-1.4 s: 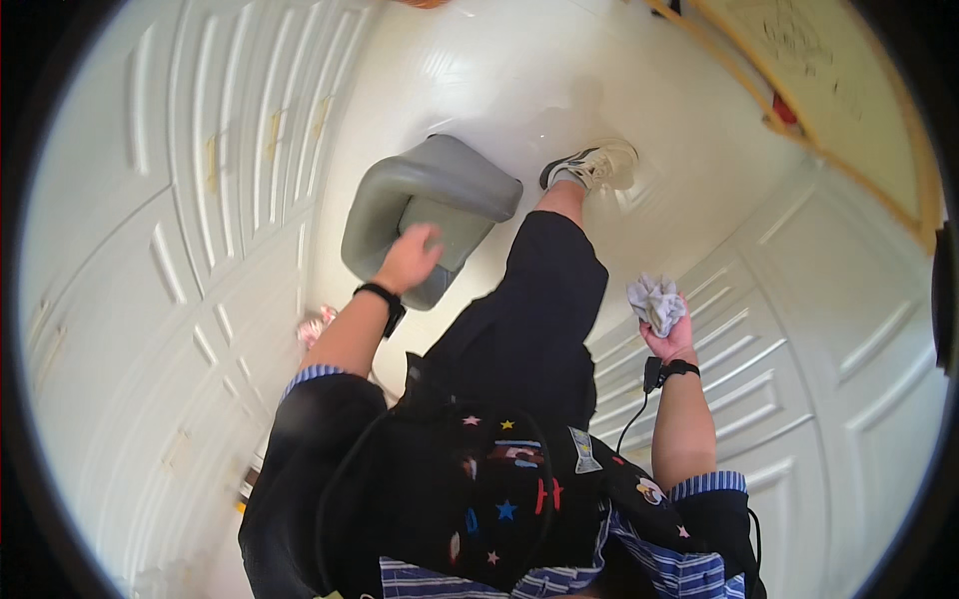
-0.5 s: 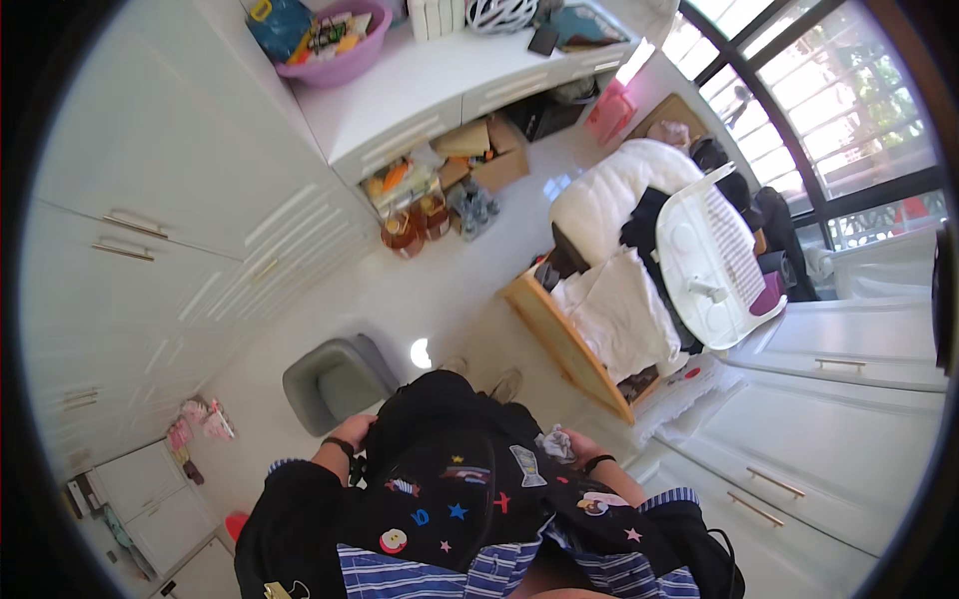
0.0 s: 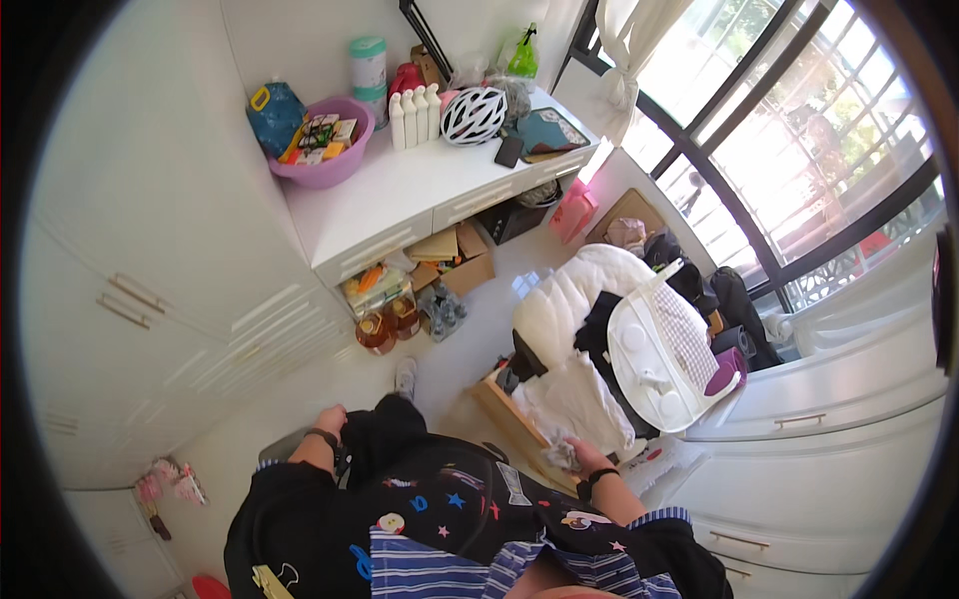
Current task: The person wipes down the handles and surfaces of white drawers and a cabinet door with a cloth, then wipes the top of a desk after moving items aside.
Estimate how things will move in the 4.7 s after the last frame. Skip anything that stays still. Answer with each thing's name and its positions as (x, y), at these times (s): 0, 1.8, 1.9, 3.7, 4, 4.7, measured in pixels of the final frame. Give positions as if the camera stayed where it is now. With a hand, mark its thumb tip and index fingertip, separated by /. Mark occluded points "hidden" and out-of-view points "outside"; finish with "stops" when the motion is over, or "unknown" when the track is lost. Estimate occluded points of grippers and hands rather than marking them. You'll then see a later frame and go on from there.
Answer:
light grey cloth: (562, 454) (450, 167) (457, 167) (436, 206) (436, 206) (470, 172)
left hand: (343, 406)/(344, 413) (345, 331)/(339, 342) (330, 309)/(338, 323) (331, 263)/(339, 285) (372, 290)/(354, 295) (336, 263)/(356, 281)
right hand: (563, 435)/(557, 439) (442, 190)/(443, 169) (449, 188)/(450, 170) (501, 170)/(528, 172) (503, 167)/(525, 165) (464, 176)/(468, 164)

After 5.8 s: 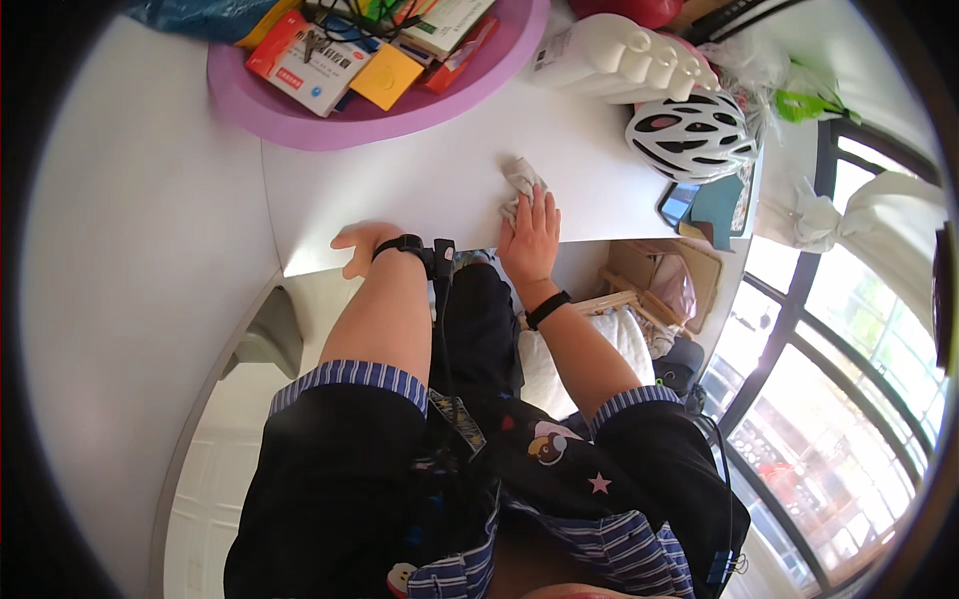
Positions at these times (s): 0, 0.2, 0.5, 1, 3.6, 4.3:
light grey cloth: (520, 186) (530, 143) (525, 124) (588, 149) (537, 139) (528, 145)
left hand: (338, 256)/(351, 255) (351, 237)/(370, 257) (345, 237)/(364, 262) (344, 236)/(369, 255) (358, 223)/(375, 241) (326, 230)/(337, 212)
right hand: (511, 215)/(526, 186) (520, 178)/(534, 149) (515, 133)/(533, 104) (574, 153)/(593, 127) (556, 165)/(564, 142) (502, 171)/(521, 153)

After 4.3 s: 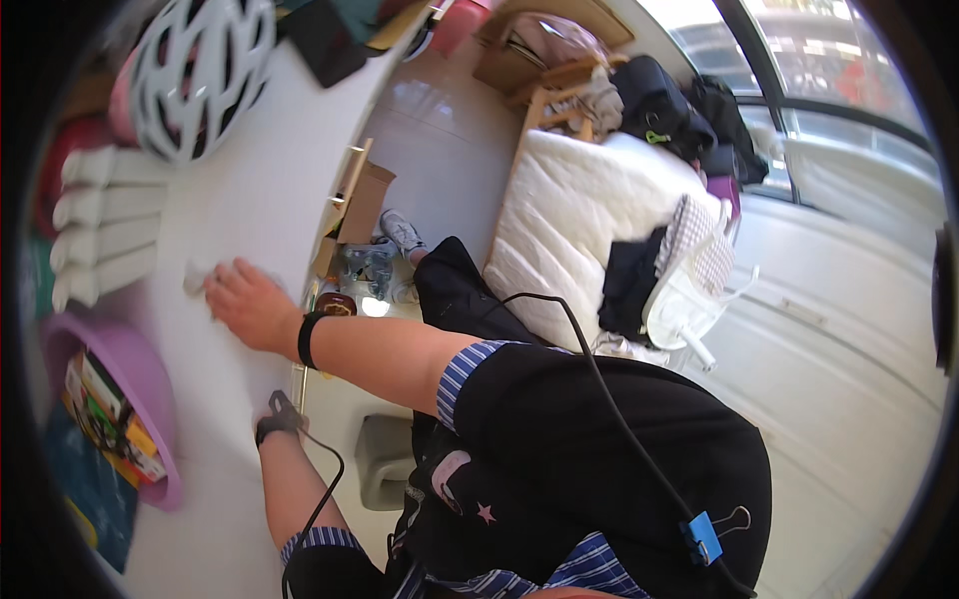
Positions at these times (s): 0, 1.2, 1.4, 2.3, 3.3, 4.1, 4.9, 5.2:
light grey cloth: (205, 280) (214, 310) (214, 310) (214, 310) (198, 311) (248, 190) (244, 198) (226, 217)
fluffy white blanket: (577, 217) (577, 217) (595, 204) (603, 219) hidden (528, 251) stops
left hand: (279, 431)/(270, 413) (285, 397)/(286, 390) (268, 428)/(273, 421) (259, 399)/(272, 395) (265, 441)/(294, 423) (267, 443)/(291, 427) (264, 440)/(286, 428) (260, 432)/(274, 415)
right hand: (228, 310)/(214, 285) (499, 248)/(502, 241) (490, 285)/(502, 269) (646, 237)/(657, 215) (232, 337)/(201, 317) (271, 207)/(250, 185) (262, 210)/(244, 188) (249, 253)/(232, 233)

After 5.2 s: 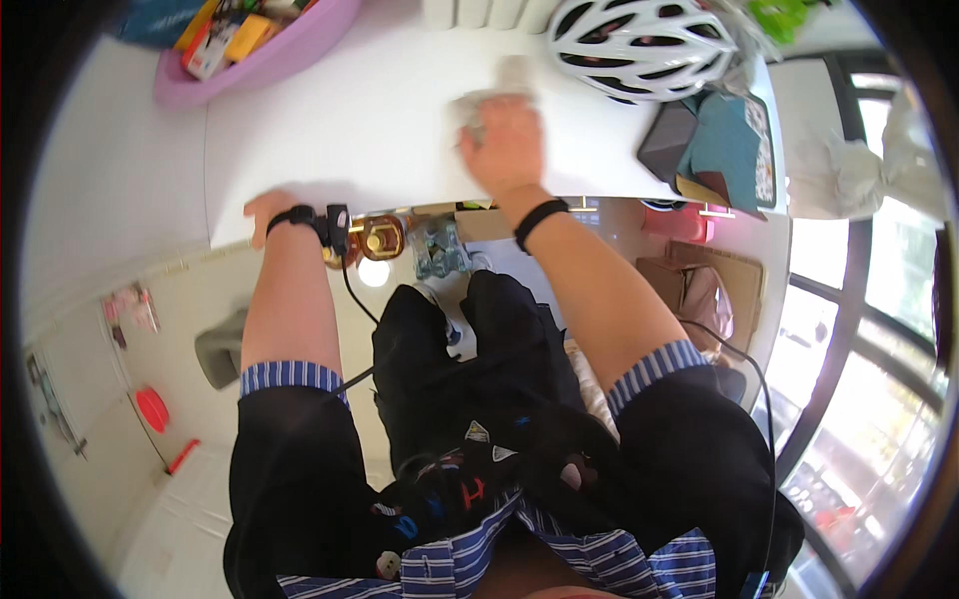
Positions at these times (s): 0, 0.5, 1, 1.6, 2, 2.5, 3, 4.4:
light grey cloth: (496, 102) (451, 135) (451, 135) (268, 130) (276, 177) (398, 140) (226, 181) (495, 314)
left hand: (252, 208)/(271, 218) (249, 205)/(269, 223) (398, 173)/(375, 161) (290, 131)/(283, 113) (311, 169)/(300, 160) (416, 176)/(417, 157) (251, 181)/(235, 169) (368, 240)/(346, 233)
right hand: (457, 135)/(472, 111) (525, 139)/(536, 144) (527, 139)/(532, 142) (526, 138)/(531, 141) (524, 138)/(529, 140) (530, 135)/(535, 139) (528, 135)/(532, 139) (496, 287)/(479, 284)

